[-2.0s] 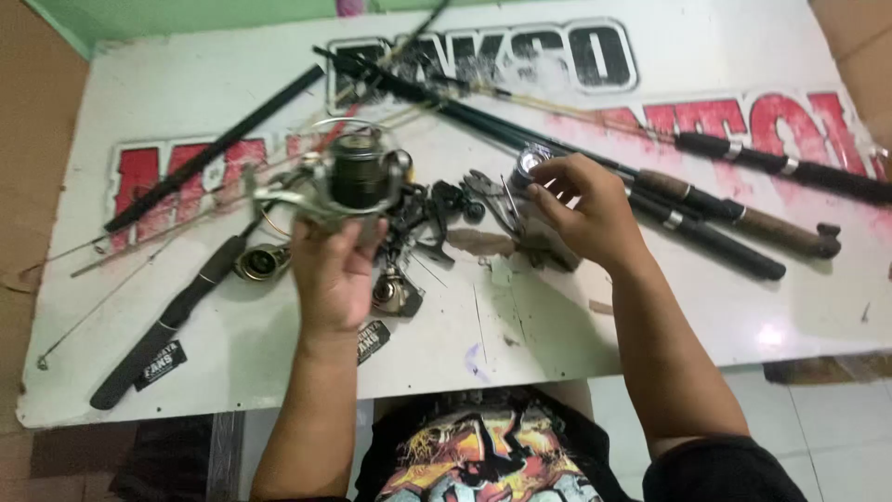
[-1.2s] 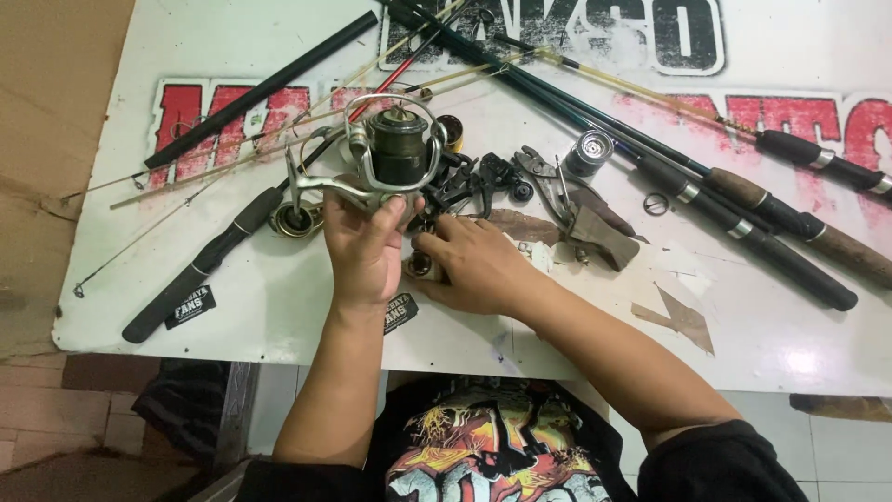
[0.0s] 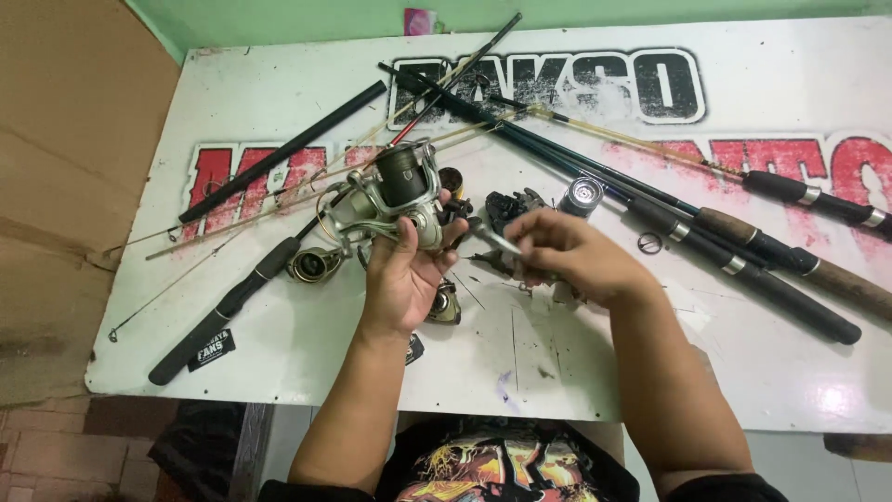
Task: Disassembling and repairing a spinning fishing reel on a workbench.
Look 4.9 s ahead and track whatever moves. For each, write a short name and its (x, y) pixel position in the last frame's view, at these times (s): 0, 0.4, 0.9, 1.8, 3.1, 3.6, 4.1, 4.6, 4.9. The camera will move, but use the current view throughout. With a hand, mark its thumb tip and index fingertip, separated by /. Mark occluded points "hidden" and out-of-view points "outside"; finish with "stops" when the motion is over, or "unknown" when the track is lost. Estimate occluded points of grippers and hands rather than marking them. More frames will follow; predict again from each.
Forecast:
silver spinning reel: (393, 192) (415, 186) (435, 184) (466, 196) (427, 169) (463, 198) (464, 160) (456, 165) (456, 177)
silver reel crank handle: (499, 241) (514, 210) (510, 229) (521, 227) (497, 208) (528, 222) (511, 198) (479, 213) (477, 217)
left hand: (402, 217)/(416, 190) (421, 221)/(399, 175) (449, 225)/(400, 172) (460, 334)/(458, 189) (473, 259)/(431, 166) (477, 293)/(462, 175) (499, 234)/(449, 144) (495, 243)/(446, 159) (501, 251)/(442, 158)
right hand: (529, 255)/(507, 236) (541, 239)/(521, 196) (509, 262)/(499, 226) (515, 237)/(506, 216) (509, 247)/(506, 229) (546, 201)/(544, 192) (520, 223)/(531, 204) (501, 230)/(505, 217) (514, 230)/(524, 225)

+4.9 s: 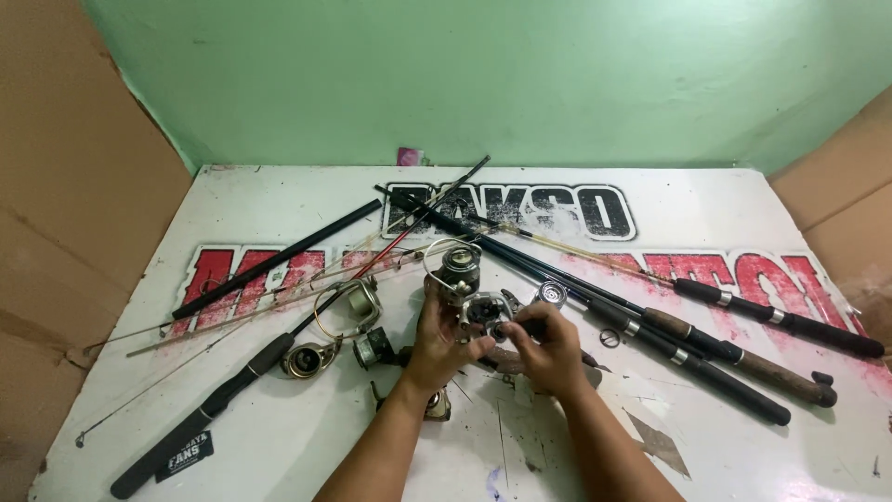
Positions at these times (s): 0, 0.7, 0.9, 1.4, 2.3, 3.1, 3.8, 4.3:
silver spinning reel: (457, 279) (471, 278) (470, 280) (448, 275) (486, 284) (455, 279) (488, 306) (463, 285)
silver reel crank handle: (488, 307) (512, 304) (510, 305) (495, 299) (514, 311) (497, 304) (525, 328) (500, 315)
left hand: (498, 342)/(445, 264) (490, 349)/(469, 278) (491, 356)/(470, 285) (489, 335)/(449, 275) (482, 363)/(468, 267) (475, 359)/(457, 272) (491, 403)/(477, 286) (495, 371)/(470, 267)
right hand: (507, 324)/(515, 319) (534, 290)/(527, 286) (534, 296)/(524, 294) (514, 324)/(520, 310) (529, 310)/(531, 293) (515, 325)/(509, 315) (538, 304)/(533, 297) (523, 331)/(520, 317)

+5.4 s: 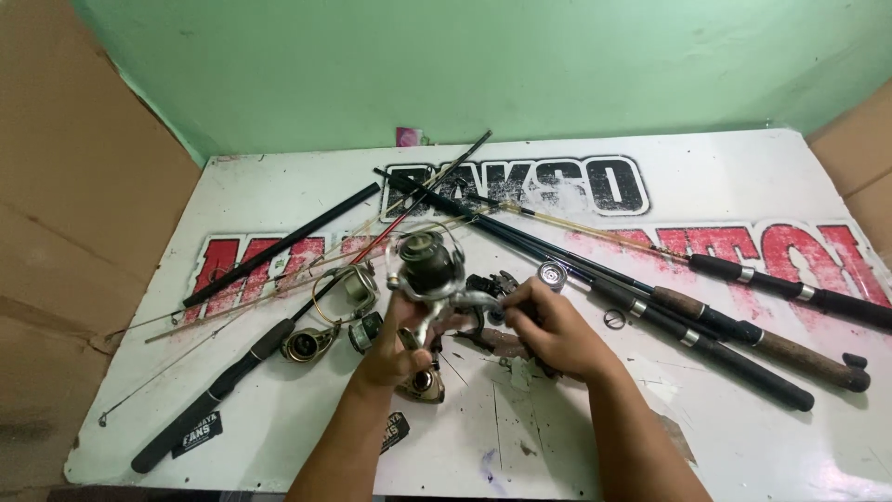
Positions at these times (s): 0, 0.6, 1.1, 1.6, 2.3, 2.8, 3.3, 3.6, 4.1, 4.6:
silver spinning reel: (426, 271) (440, 275) (459, 297) (422, 270) (435, 284) (435, 287) (450, 291) (425, 271) (443, 288) (454, 289)
silver reel crank handle: (479, 300) (491, 303) (504, 315) (471, 309) (474, 321) (480, 321) (493, 319) (474, 311) (488, 314) (489, 350)
left hand: (447, 362)/(436, 259) (435, 364)/(439, 268) (460, 397)/(453, 278) (434, 348)/(421, 263) (451, 366)/(433, 271) (410, 370)/(426, 270) (451, 384)/(443, 278) (413, 366)/(420, 268) (410, 395)/(437, 274) (431, 386)/(447, 278)
right hand: (511, 320)/(507, 309) (515, 310)/(515, 292) (524, 298)/(526, 285) (490, 354)/(492, 340) (494, 357)/(496, 341) (502, 326)/(506, 311) (512, 326)/(516, 310) (498, 325)/(497, 312) (508, 299)/(512, 285) (519, 286)/(522, 267)

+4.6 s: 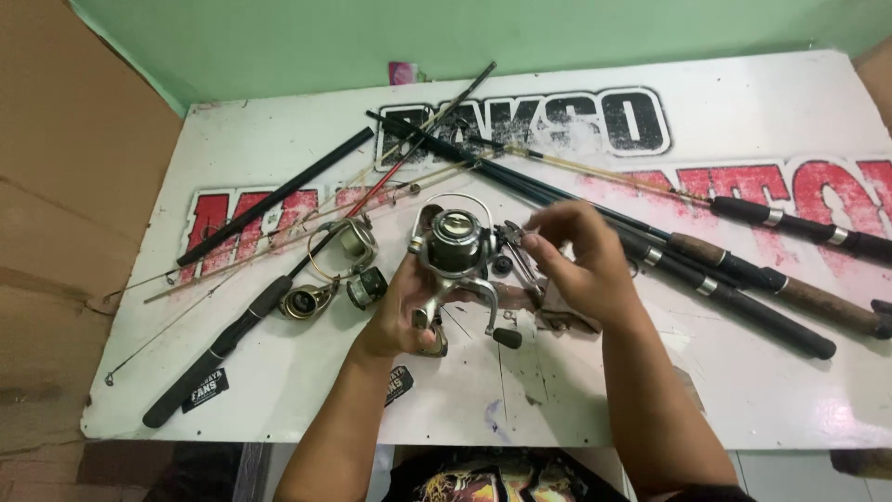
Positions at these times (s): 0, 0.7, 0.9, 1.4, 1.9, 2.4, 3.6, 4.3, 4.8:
silver spinning reel: (454, 247) (461, 250) (466, 249) (460, 245) (463, 249) (478, 253) (439, 219) (416, 230) (421, 239)
silver reel crank handle: (492, 310) (503, 312) (505, 313) (508, 308) (510, 302) hidden (480, 253) (468, 285) (465, 308)
left hand: (432, 349)/(447, 235) (457, 358)/(422, 217) (465, 354)/(429, 217) (464, 343)/(419, 216) (448, 347)/(437, 232) (495, 353)/(450, 241) (403, 280)/(425, 209) (351, 280)/(404, 218) (341, 282)/(416, 225)
right hand: (524, 242)/(528, 221) (482, 276)/(492, 245) (471, 287)/(488, 265) (474, 270)/(498, 229) (489, 258)/(497, 221) (459, 300)/(484, 206) (492, 271)/(488, 239) (543, 246)/(538, 233) (528, 286)/(536, 272)

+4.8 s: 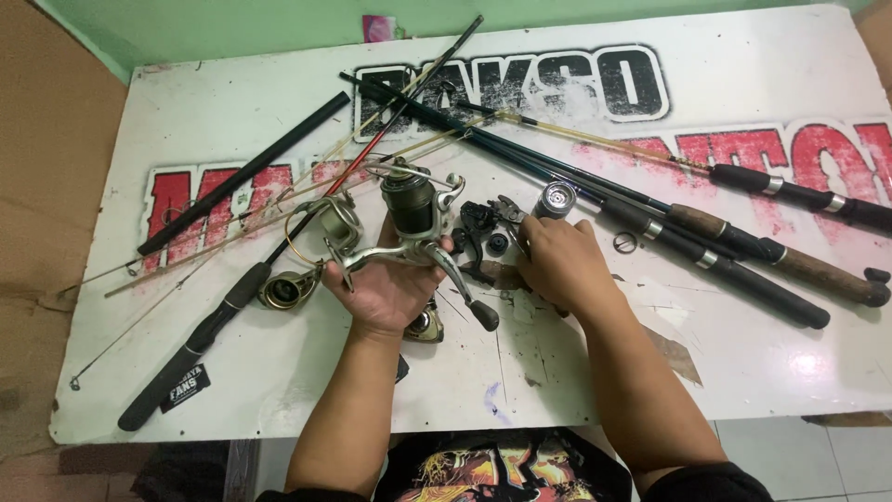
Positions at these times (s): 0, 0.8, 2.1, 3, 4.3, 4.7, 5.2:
silver spinning reel: (411, 213) (396, 220) (390, 226) (394, 227) (404, 228) stops
silver reel crank handle: (461, 286) (406, 293) (421, 296) (425, 297) (414, 306) (405, 309) (407, 307)
screwdriver with metal shaft: (530, 251) (543, 244) (482, 243) (485, 244) (496, 252) (486, 250) (486, 251)
left hand: (325, 263)/(405, 198) (363, 225)/(409, 204) (392, 230)/(387, 213) (412, 240)/(382, 209) (409, 235)/(409, 227) (403, 231)/(405, 219) (407, 230)/(405, 212)
right hand: (524, 258)/(531, 243) (532, 224)/(526, 203) (488, 256)/(473, 239) (495, 249)/(478, 251) (501, 256)/(493, 248) (499, 253)/(495, 252) (495, 248)/(500, 284)

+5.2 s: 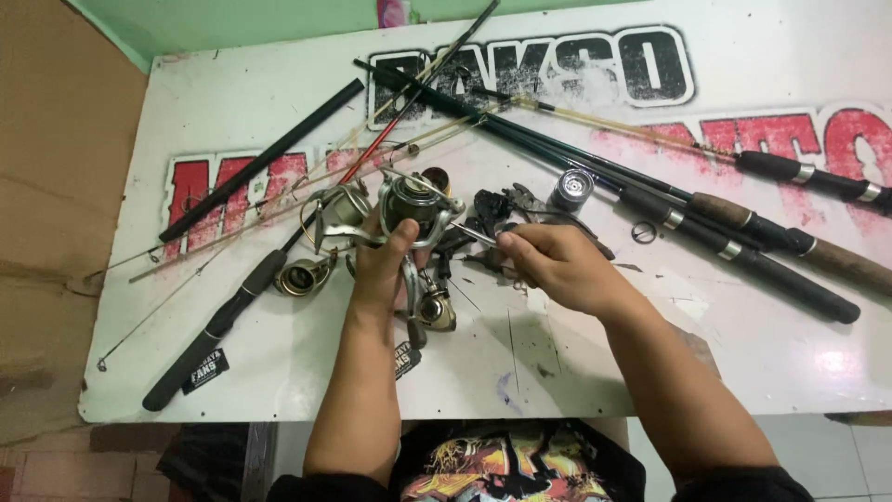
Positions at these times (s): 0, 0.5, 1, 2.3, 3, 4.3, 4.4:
silver spinning reel: (411, 212) (415, 207) (418, 213) (433, 233) (439, 230) (435, 228) (431, 229)
silver reel crank handle: (413, 297) (423, 291) (419, 300) (428, 325) (436, 326) (442, 318) (436, 324)
screwdriver with metal shaft: (491, 241) (493, 235) (490, 244) (517, 283) (524, 279) (518, 273) (519, 283)
left hand: (414, 219)/(412, 200) (418, 216)/(412, 196) (420, 223)/(424, 202) (436, 234)/(440, 216) (439, 236)/(445, 227) (437, 236)/(439, 216) (434, 238)/(437, 218)
right hand: (503, 238)/(507, 275) (498, 244)/(503, 232) (503, 261)/(482, 234) (536, 282)/(505, 270) (544, 273)/(510, 271) (530, 296)/(513, 275) (537, 297)/(504, 284)

